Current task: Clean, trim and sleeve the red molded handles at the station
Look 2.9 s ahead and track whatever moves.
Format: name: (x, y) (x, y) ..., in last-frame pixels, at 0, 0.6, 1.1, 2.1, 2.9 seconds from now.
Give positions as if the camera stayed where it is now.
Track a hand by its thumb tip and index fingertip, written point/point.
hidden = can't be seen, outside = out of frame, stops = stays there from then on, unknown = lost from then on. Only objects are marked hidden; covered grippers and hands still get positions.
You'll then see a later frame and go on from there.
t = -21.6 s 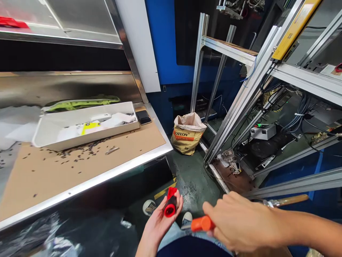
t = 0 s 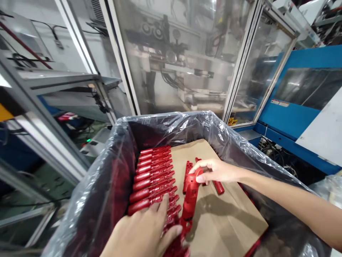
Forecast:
plain red molded handle: (190, 202) (197, 237) (218, 231) (215, 243) (215, 243)
plain red molded handle: hidden hidden hidden outside (181, 214)
right hand: (194, 182)/(189, 178) (189, 187)/(193, 187) (205, 224)/(204, 222) (173, 233)/(187, 232) (198, 160)/(216, 174)

